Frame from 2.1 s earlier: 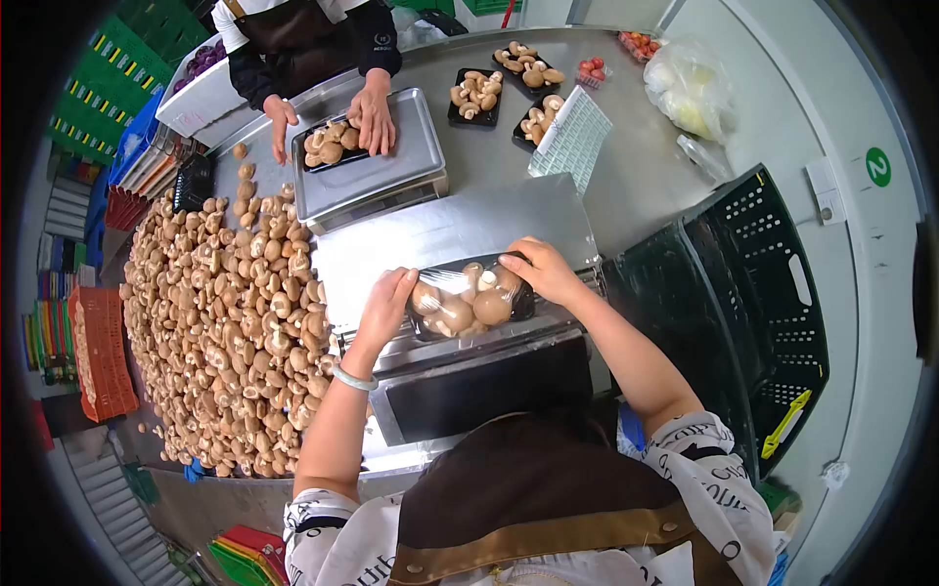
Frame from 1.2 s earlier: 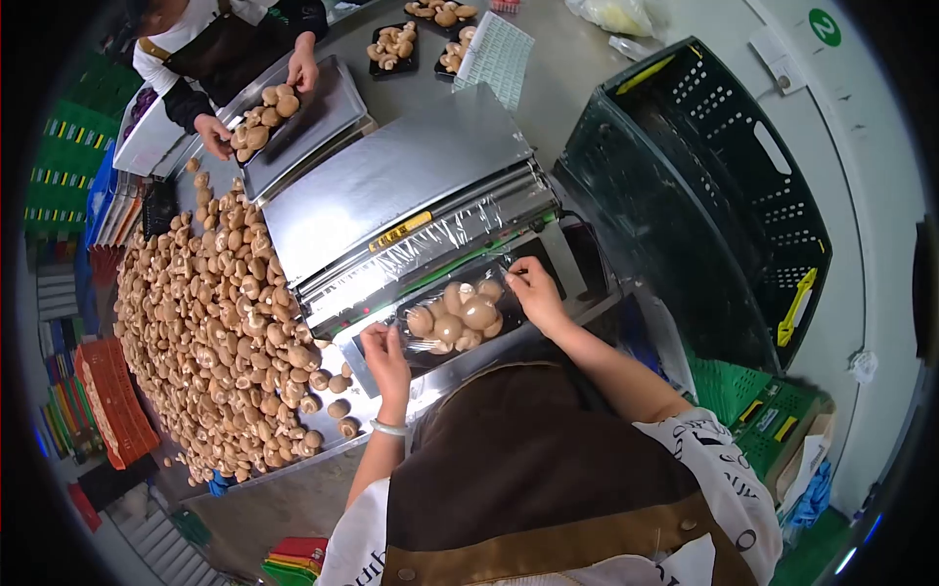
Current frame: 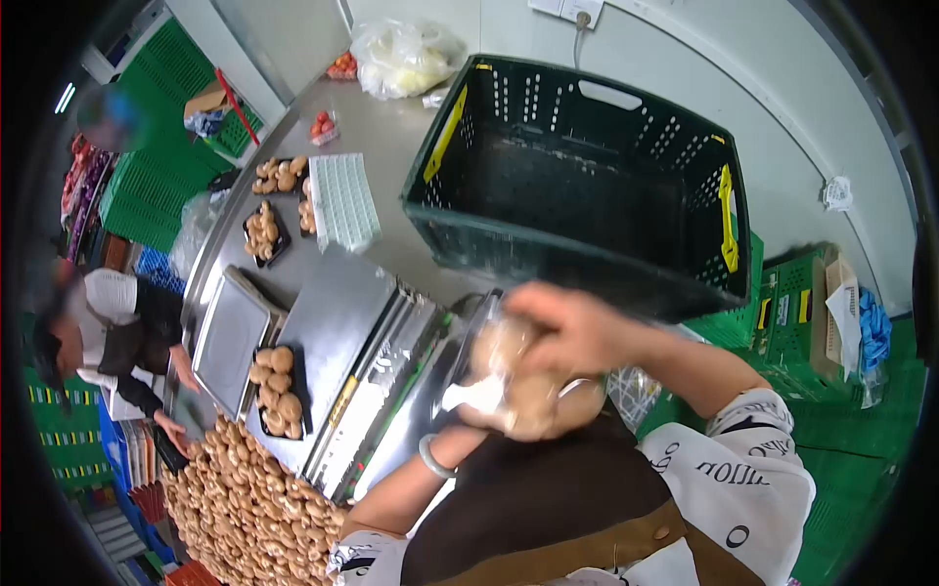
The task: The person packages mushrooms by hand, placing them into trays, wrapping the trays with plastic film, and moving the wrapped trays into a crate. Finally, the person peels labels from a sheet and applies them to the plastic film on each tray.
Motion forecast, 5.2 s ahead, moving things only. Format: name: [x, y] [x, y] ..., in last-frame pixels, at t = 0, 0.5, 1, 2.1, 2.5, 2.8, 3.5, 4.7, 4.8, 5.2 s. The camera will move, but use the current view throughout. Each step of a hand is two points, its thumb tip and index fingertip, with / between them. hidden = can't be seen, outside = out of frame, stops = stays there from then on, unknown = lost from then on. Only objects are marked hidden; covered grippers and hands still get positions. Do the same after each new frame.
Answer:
black tray of mushrooms: [525, 384] [512, 172] [485, 182] stops
black tray of mushrooms: [277, 391] [277, 391] [277, 391] [277, 391] [277, 391] [277, 391] [372, 454] [496, 427] [513, 469] [511, 496]
clear plastic wrapping film: [389, 393] [389, 393] [389, 393] [375, 405] [281, 387] [328, 370] [378, 429] [374, 390] stops
left hand: [522, 380]/[525, 351] [554, 276]/[556, 254] [308, 321]/[286, 311] [328, 457]/[330, 469] [199, 454]/[209, 453] [271, 388]/[273, 388] [315, 468]/[337, 474] [458, 420]/[439, 396] [477, 443]/[464, 421] [536, 480]/[552, 435]
right hand: [529, 359]/[509, 311] [522, 141]/[539, 150] [494, 132]/[503, 130] [380, 351]/[394, 342] [275, 288]/[282, 299] [294, 327]/[302, 320] [340, 399]/[363, 399] [507, 401]/[498, 404] [502, 446]/[490, 453] [538, 480]/[503, 440]

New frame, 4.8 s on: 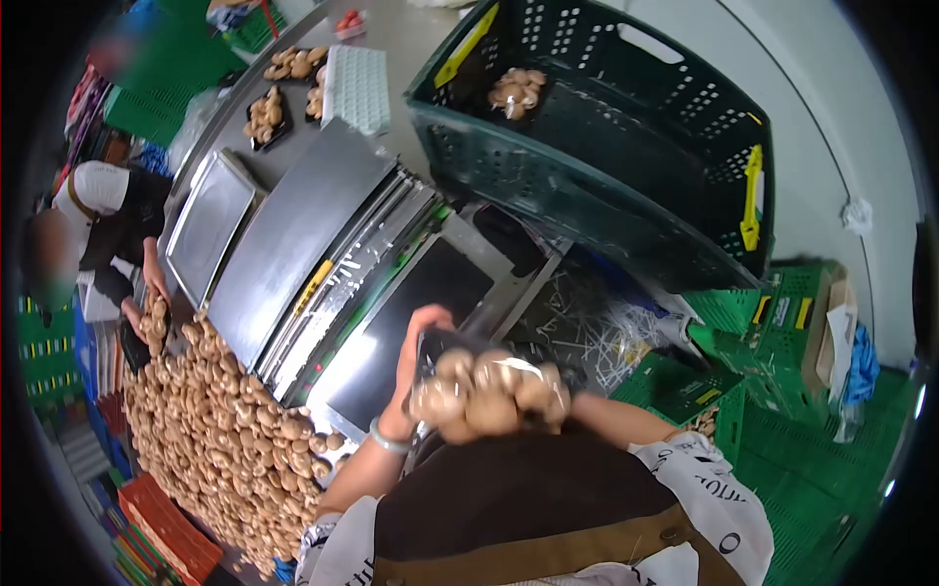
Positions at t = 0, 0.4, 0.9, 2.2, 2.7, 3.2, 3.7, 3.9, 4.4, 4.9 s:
black tray of mushrooms: [489, 391] [490, 411] [590, 112] hidden hidden hidden [564, 108] stops
black tray of mushrooms: [155, 325] [155, 325] [155, 325] [177, 242] [180, 240] [237, 254] [255, 247] [260, 247] [262, 258] [262, 258]
clear plastic wrapping film: [346, 286] [346, 286] [346, 286] [346, 286] [346, 286] [346, 286] [346, 286] [346, 286] [350, 301] [258, 256]
left hand: [454, 348]/[444, 319] [527, 391]/[551, 342] [454, 230]/[455, 223] [170, 262]/[169, 269] [169, 260]/[172, 267] [224, 282]/[223, 284] [270, 275]/[233, 244] [272, 272]/[234, 245] [268, 361]/[266, 374] [149, 327]/[162, 328]
right hand: [480, 362]/[466, 369] [536, 384]/[498, 320] [611, 80]/[613, 88] [200, 241]/[187, 197] [200, 238]/[190, 198] [275, 258]/[264, 201] [303, 259]/[257, 213] [304, 260]/[259, 213] [377, 228]/[392, 212] [270, 125]/[276, 143]

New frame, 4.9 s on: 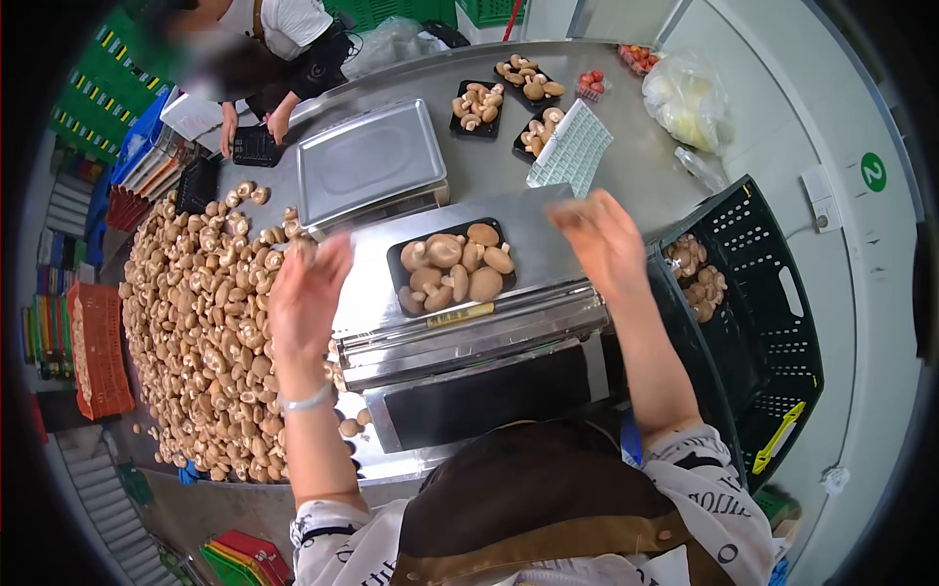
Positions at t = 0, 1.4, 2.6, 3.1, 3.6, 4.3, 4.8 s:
black tray of mushrooms: [452, 268] [493, 402] [566, 522] [625, 465] [719, 340] [720, 328] [720, 328]
clear plastic wrapping film: [455, 268] [477, 349] [473, 339] stops
left hand: [303, 254]/[318, 267] [445, 385]/[436, 391] [587, 491]/[592, 471] [619, 472]/[632, 450] [649, 376]/[652, 372] [424, 277]/[430, 277] [280, 190]/[288, 194]
right hand: [593, 204]/[582, 219] [530, 360]/[540, 362] [581, 509]/[557, 506] [704, 455]/[700, 425] [749, 340]/[747, 336] [742, 257]/[737, 248] [400, 149]/[408, 152]

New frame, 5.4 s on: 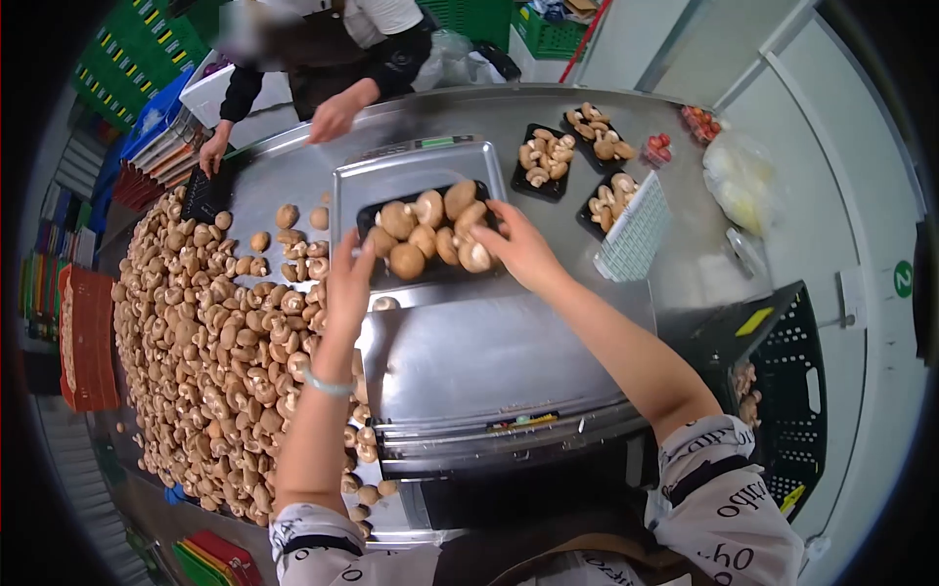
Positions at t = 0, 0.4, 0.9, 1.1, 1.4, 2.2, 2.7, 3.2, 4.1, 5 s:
black tray of mushrooms: [430, 234] [521, 369] [530, 374] [518, 373] [524, 372] [524, 372] [530, 419] [562, 519] [565, 509] outside
clear plastic wrapping film: [521, 444] [521, 444] [521, 444] [521, 444] [521, 428] [518, 340] [521, 412] [548, 481] [538, 431] [538, 431]
left hand: [370, 243]/[356, 230] [473, 384]/[444, 350] [524, 406]/[516, 356] [518, 412]/[506, 354] [427, 440]/[404, 433] [440, 324]/[445, 331] [477, 403]/[471, 410] [500, 513]/[501, 523] [496, 493]/[495, 488] outside/[667, 575]
right hand: [473, 235]/[491, 207] [558, 409]/[592, 351] [547, 421]/[562, 379] [539, 414]/[553, 377] [639, 414]/[654, 400] [608, 295]/[601, 297] [573, 400]/[573, 383] [621, 474]/[599, 481] [650, 501]/[655, 499] outside/[701, 576]

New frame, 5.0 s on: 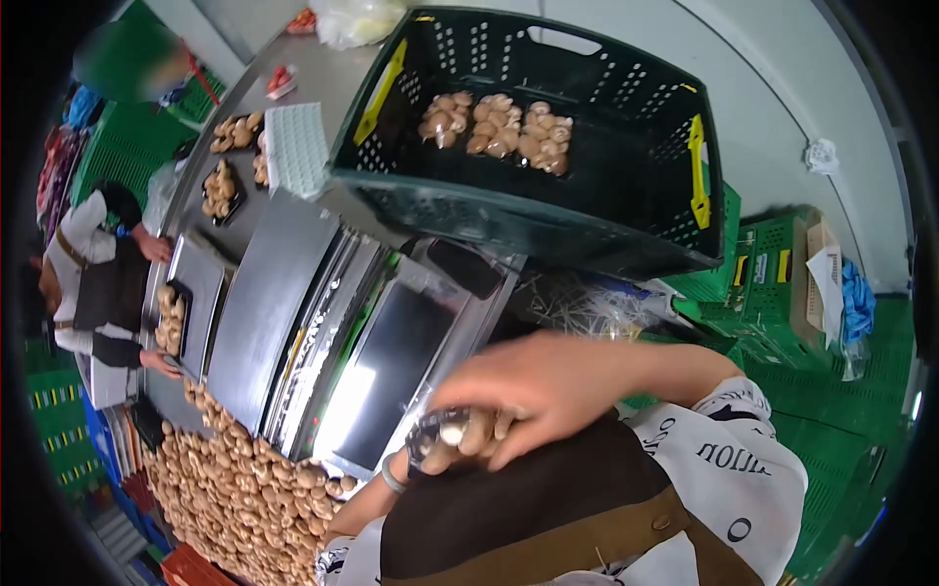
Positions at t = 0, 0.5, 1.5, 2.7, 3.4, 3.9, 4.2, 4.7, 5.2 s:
black tray of mushrooms: [467, 435] [616, 126] [584, 152] stops
black tray of mushrooms: [172, 319] [172, 319] [172, 319] [213, 322] [265, 326] [265, 326] [265, 326] [283, 353] [351, 417]
clear plastic wrapping film: [332, 344] [332, 344] [332, 344] [332, 344] [323, 359] [227, 348] [270, 321] [294, 351] [333, 389]
left hand: [492, 409]/[506, 376] [445, 286]/[446, 282] [222, 367]/[229, 359] [180, 354]/[189, 352] [275, 427]/[275, 436] [169, 427]/[179, 429] [215, 342]/[220, 345] [234, 380]/[253, 386] [299, 439]/[330, 447]
right hand: [497, 422]/[454, 369] [622, 99]/[629, 102] [404, 92]/[400, 94] [226, 283]/[212, 267] [333, 285]/[342, 271] [224, 240]/[229, 251] [240, 268]/[243, 263] [276, 322]/[274, 300] [321, 357]/[342, 356]

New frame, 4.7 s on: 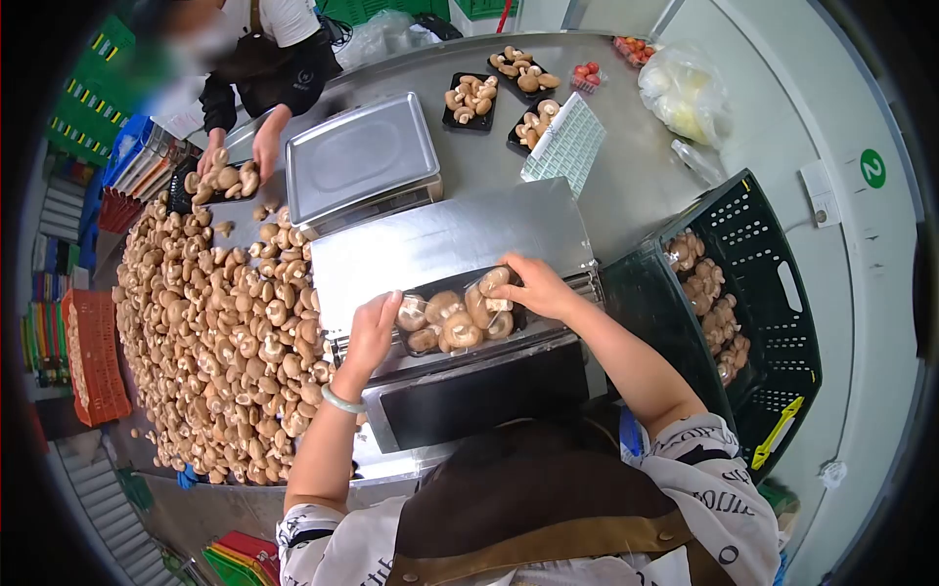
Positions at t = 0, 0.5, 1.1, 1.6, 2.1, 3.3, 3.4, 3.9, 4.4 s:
black tray of mushrooms: [459, 314] [489, 426] [506, 423] [550, 420] [589, 517] [776, 381] [771, 378] [763, 371] [775, 368]
clear plastic wrapping film: [459, 315] [481, 386] [475, 330] [475, 330] [475, 330] hidden hidden hidden hidden
left hand: [394, 293]/[397, 309] [414, 401]/[428, 426] [414, 411]/[405, 414] [521, 389]/[539, 367] [594, 512]/[603, 490] [727, 376]/[746, 364] [725, 375]/[745, 361] [725, 375]/[743, 362] [795, 343]/[797, 332]
right hand: [492, 292]/[500, 268] [534, 372]/[540, 381] [585, 394]/[590, 390] [582, 408]/[577, 407] [610, 473]/[604, 469] [767, 377]/[775, 383] [764, 378]/[771, 384] [746, 373]/[759, 374] [761, 322]/[764, 312]

